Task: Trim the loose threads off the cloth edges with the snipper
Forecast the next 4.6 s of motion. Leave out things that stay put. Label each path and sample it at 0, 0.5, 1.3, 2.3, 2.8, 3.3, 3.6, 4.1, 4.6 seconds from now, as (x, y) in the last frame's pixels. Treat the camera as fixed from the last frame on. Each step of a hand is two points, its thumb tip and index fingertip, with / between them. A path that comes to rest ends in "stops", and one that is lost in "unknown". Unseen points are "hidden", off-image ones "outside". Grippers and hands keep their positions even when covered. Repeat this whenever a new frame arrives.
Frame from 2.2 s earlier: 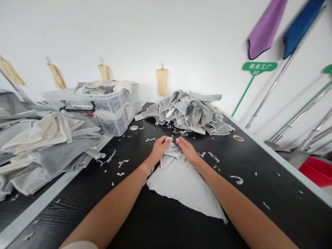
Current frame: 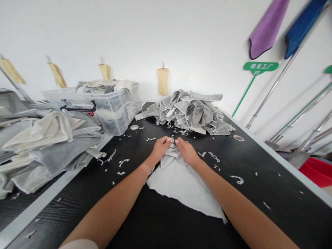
light grey cloth: (183, 183) (183, 183) (183, 178) (185, 173) (185, 174) (182, 178) (182, 179) (184, 174) (182, 173)
blue thread snipper: (175, 141) (180, 141) (201, 133) (223, 134) (220, 131) (179, 139) (180, 141) (195, 136) (203, 145)
left hand: (172, 141)/(173, 142) (174, 141)/(174, 141) (169, 149)/(168, 150) (166, 136)/(166, 137) (168, 134)/(169, 134) (172, 139)/(174, 139) (173, 140)/(175, 140) (166, 132)/(166, 132) (178, 102)/(174, 105)
right hand: (177, 141)/(178, 147) (176, 141)/(177, 143) (198, 133)/(197, 137) (218, 134)/(216, 136) (217, 132)/(216, 131) (177, 139)/(177, 140) (176, 140)/(176, 141) (194, 137)/(193, 137) (205, 148)/(204, 146)

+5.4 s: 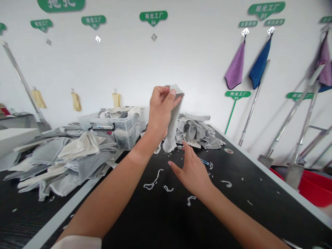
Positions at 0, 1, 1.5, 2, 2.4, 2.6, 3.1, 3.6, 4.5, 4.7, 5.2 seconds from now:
light grey cloth: (174, 121) (171, 138) (211, 182) (183, 171) (182, 152) (189, 155) (207, 144) (199, 155) (186, 139) (184, 134) (189, 142)
left hand: (176, 90)/(170, 92) (146, 109)/(141, 106) (200, 135)/(190, 117) (180, 129)/(184, 129) (168, 119)/(175, 119) (171, 120)/(180, 121) (195, 131)/(192, 139) (202, 120)/(192, 119) (170, 129)/(177, 128) (163, 118)/(167, 114) (157, 99)/(154, 112)
right hand: (173, 161)/(182, 142) (206, 135)/(202, 134) (186, 120)/(191, 132) (189, 127)/(190, 130) (208, 124)/(205, 123) (212, 115)/(209, 114) (206, 98)/(206, 98) (195, 108)/(195, 107) (210, 100)/(210, 99) (223, 96)/(225, 94) (245, 94)/(243, 90)

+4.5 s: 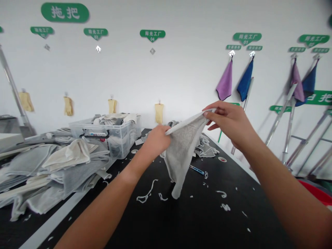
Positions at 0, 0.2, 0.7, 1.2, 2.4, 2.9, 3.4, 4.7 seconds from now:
light grey cloth: (182, 149) (179, 143) (184, 152) (181, 135) (182, 206) (184, 207) (183, 201) (186, 190)
left hand: (166, 138)/(173, 137) (159, 127)/(163, 123) (155, 110)/(151, 122) (160, 108)/(160, 113) (174, 171)/(171, 170) (178, 168)/(177, 167) (172, 162)/(173, 164) (168, 160)/(170, 158)
right hand: (203, 113)/(203, 112) (214, 109)/(216, 107) (233, 108)/(231, 105) (222, 114)/(224, 113) (187, 171)/(191, 172) (187, 170)/(187, 170) (188, 169)/(187, 170) (199, 158)/(196, 160)

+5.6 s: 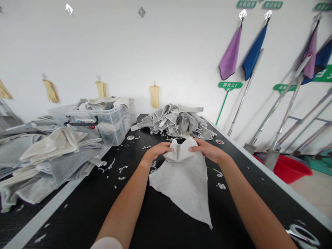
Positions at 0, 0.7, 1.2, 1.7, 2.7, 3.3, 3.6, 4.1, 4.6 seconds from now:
light grey cloth: (184, 178) (185, 176) (183, 182) (182, 189) (182, 184) (182, 189) (183, 174) (179, 146) (192, 153)
left hand: (175, 151)/(175, 149) (163, 144)/(157, 141) (150, 171)/(153, 173) (156, 168)/(160, 172) (169, 153)/(168, 156) (170, 159)/(168, 159) (169, 147)/(167, 148) (155, 136)/(156, 136) (166, 154)/(161, 156)
right hand: (190, 151)/(185, 143) (201, 149)/(202, 146) (210, 182)/(211, 181) (214, 190)/(202, 186) (207, 173)/(206, 173) (197, 172)/(202, 175) (204, 157)/(204, 160) (200, 131)/(196, 127) (203, 130)/(203, 130)

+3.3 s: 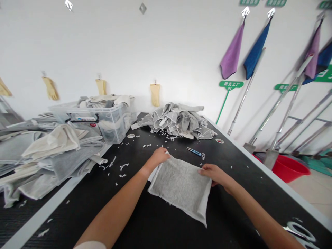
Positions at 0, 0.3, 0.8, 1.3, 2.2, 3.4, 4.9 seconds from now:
light grey cloth: (182, 187) (183, 172) (180, 144) (193, 151) (184, 145) (181, 147) (182, 147)
left hand: (170, 157)/(169, 158) (170, 145)/(167, 146) (156, 134)/(157, 134) (167, 152)/(161, 154) (156, 122)/(155, 128) (150, 121)/(150, 130) (158, 127)/(159, 128)
right hand: (197, 170)/(201, 173) (204, 155)/(204, 158) (200, 129)/(196, 126) (203, 129)/(203, 128) (215, 124)/(213, 125) (211, 131)/(206, 131) (214, 131)/(208, 129)

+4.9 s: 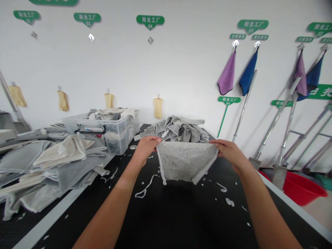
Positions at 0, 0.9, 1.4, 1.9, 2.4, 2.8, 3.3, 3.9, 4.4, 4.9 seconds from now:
light grey cloth: (184, 160) (196, 168) (191, 159) (190, 166) (186, 160) (185, 156) (184, 199) (185, 201) (185, 198) (187, 199)
left hand: (162, 140)/(162, 141) (162, 176)/(161, 180) (164, 140)/(162, 145) (165, 142)/(163, 143) (160, 136)/(159, 133) (159, 148)/(161, 148) (151, 204)/(155, 201) (166, 175)/(164, 173) (171, 172)/(170, 168) (171, 167)/(168, 166)
right hand: (215, 145)/(209, 142) (217, 141)/(212, 138) (220, 142)/(218, 140) (219, 141)/(215, 139) (216, 139)/(213, 136) (216, 153)/(209, 150) (218, 212)/(219, 218) (190, 174)/(192, 176) stops

